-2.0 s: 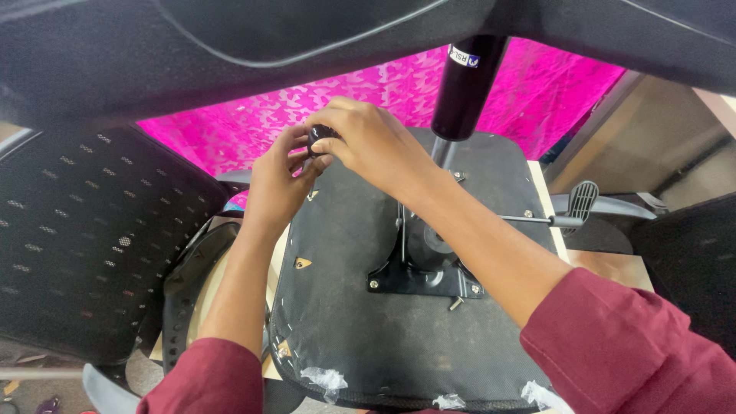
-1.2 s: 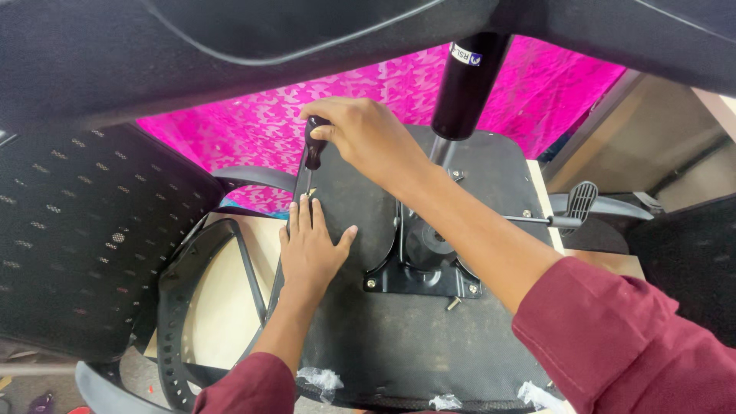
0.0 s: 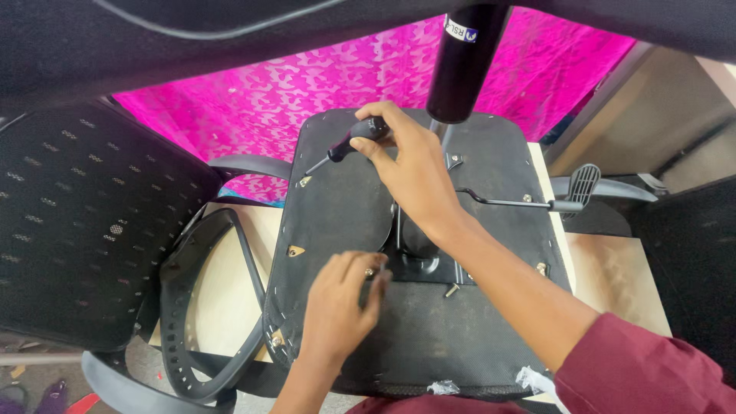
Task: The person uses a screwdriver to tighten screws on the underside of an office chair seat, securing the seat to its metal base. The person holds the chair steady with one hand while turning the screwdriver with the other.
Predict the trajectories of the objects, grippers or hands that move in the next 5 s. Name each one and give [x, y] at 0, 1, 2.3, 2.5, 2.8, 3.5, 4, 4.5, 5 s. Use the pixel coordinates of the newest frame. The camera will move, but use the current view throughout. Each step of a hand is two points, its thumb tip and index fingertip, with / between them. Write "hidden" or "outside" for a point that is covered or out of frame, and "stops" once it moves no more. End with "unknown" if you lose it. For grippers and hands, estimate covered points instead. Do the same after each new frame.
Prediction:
black-handled screwdriver: [352, 140] [360, 163] [356, 166] [356, 166] [356, 167] [311, 203] [299, 202] [284, 206] [256, 212]
small metal screw: [451, 291] hidden hidden hidden [290, 253] [288, 253] [289, 251] [288, 250] hidden
left hand: [382, 277]/[379, 260] [458, 314]/[454, 308] [298, 251]/[292, 244] [295, 252]/[290, 247] [299, 251]/[287, 236] [293, 253]/[277, 242] [294, 254]/[280, 242] stops
right hand: [354, 144]/[362, 115] [364, 162]/[372, 137] [360, 167]/[366, 141] [361, 167]/[367, 141] [360, 166]/[366, 141] [309, 197]/[305, 163] [289, 197]/[283, 154] [266, 185]/[249, 134] [234, 202]/[217, 161]

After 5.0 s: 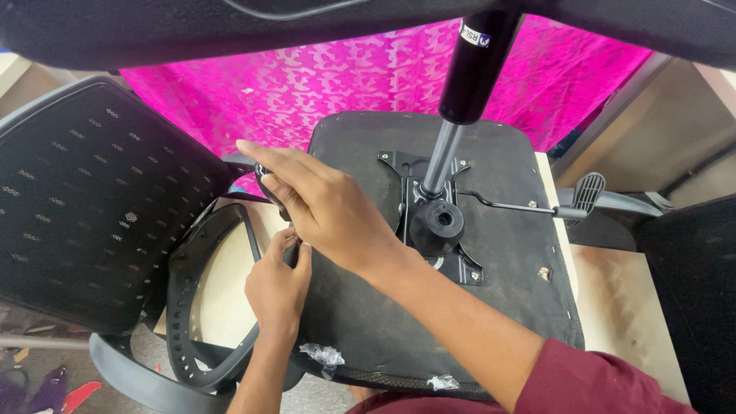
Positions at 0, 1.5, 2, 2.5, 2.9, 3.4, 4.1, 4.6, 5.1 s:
left hand: [305, 243]/[293, 232] [305, 243]/[291, 233] [298, 227]/[261, 207] [299, 213]/[272, 191] [291, 211]/[276, 194] [293, 215]/[278, 194] [295, 211]/[280, 192] [298, 221]/[271, 194] [297, 218]/[281, 201]
right hand: [255, 185]/[240, 145] [268, 186]/[258, 148] [268, 190]/[259, 161] [271, 176]/[250, 140] [277, 187]/[250, 148] [265, 183]/[246, 154] [270, 183]/[252, 152] [260, 197]/[248, 168] [265, 193]/[247, 164]

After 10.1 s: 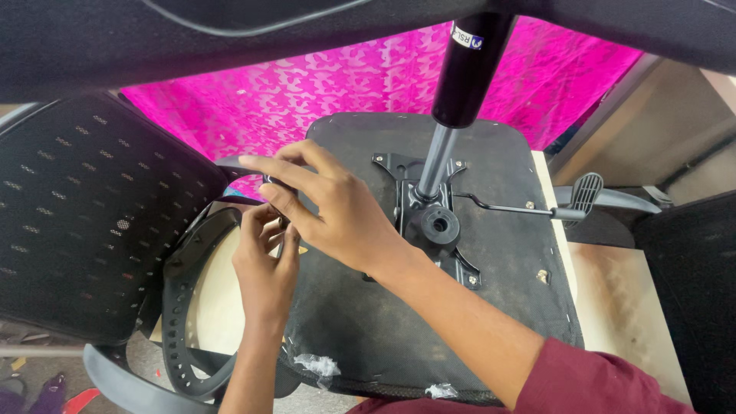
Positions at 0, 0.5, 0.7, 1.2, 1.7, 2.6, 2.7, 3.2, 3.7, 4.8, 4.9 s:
right hand: [265, 194]/[244, 161] [263, 195]/[241, 161] [262, 200]/[245, 172] [256, 196]/[233, 168] [259, 208]/[249, 181] [264, 199]/[239, 167] [258, 204]/[235, 175] [265, 207]/[243, 177] [257, 201]/[241, 171] [261, 215]/[247, 184] [255, 204]/[236, 172]

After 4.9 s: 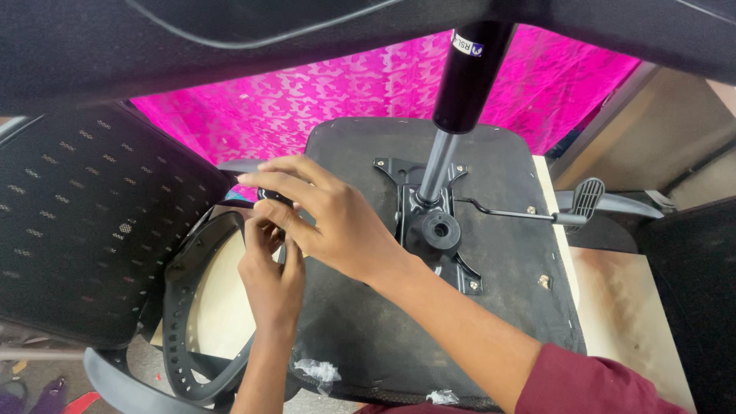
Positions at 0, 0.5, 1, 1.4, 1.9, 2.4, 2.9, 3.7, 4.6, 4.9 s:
black-handled screwdriver: [276, 208] [268, 206] [273, 207] [269, 208] [264, 206] [256, 203] [268, 207] stops

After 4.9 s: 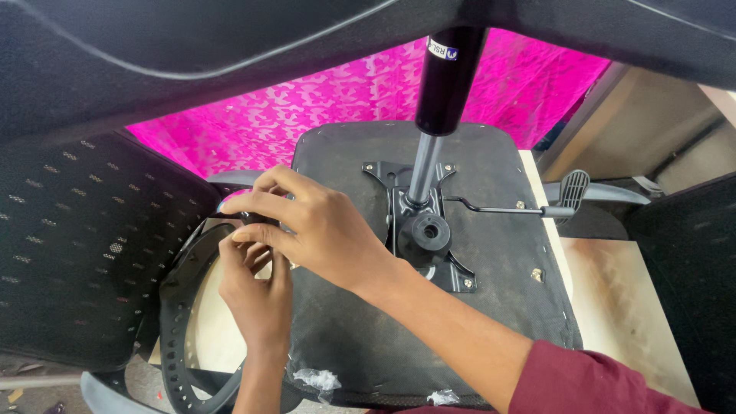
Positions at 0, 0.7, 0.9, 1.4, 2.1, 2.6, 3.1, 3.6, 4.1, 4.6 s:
black-handled screwdriver: [258, 221] [240, 220] [243, 220] [251, 216] [246, 220] [249, 213] [255, 218] [260, 216] [266, 218] [257, 216]
left hand: [279, 245]/[253, 228] [278, 246]/[257, 228] [278, 247]/[254, 230] [279, 250]/[255, 220] [273, 246]/[255, 230] [281, 246]/[259, 222] [281, 242]/[264, 224] [278, 248]/[266, 215] [287, 238]/[269, 224] [282, 245]/[269, 223]
right hand: [243, 235]/[228, 207] [237, 230]/[215, 202] [240, 225]/[220, 199] [233, 231]/[229, 195] [242, 229]/[218, 197] [242, 223]/[226, 184] [247, 227]/[230, 191] [237, 229]/[251, 195] [257, 222]/[236, 184] [240, 226]/[234, 188]

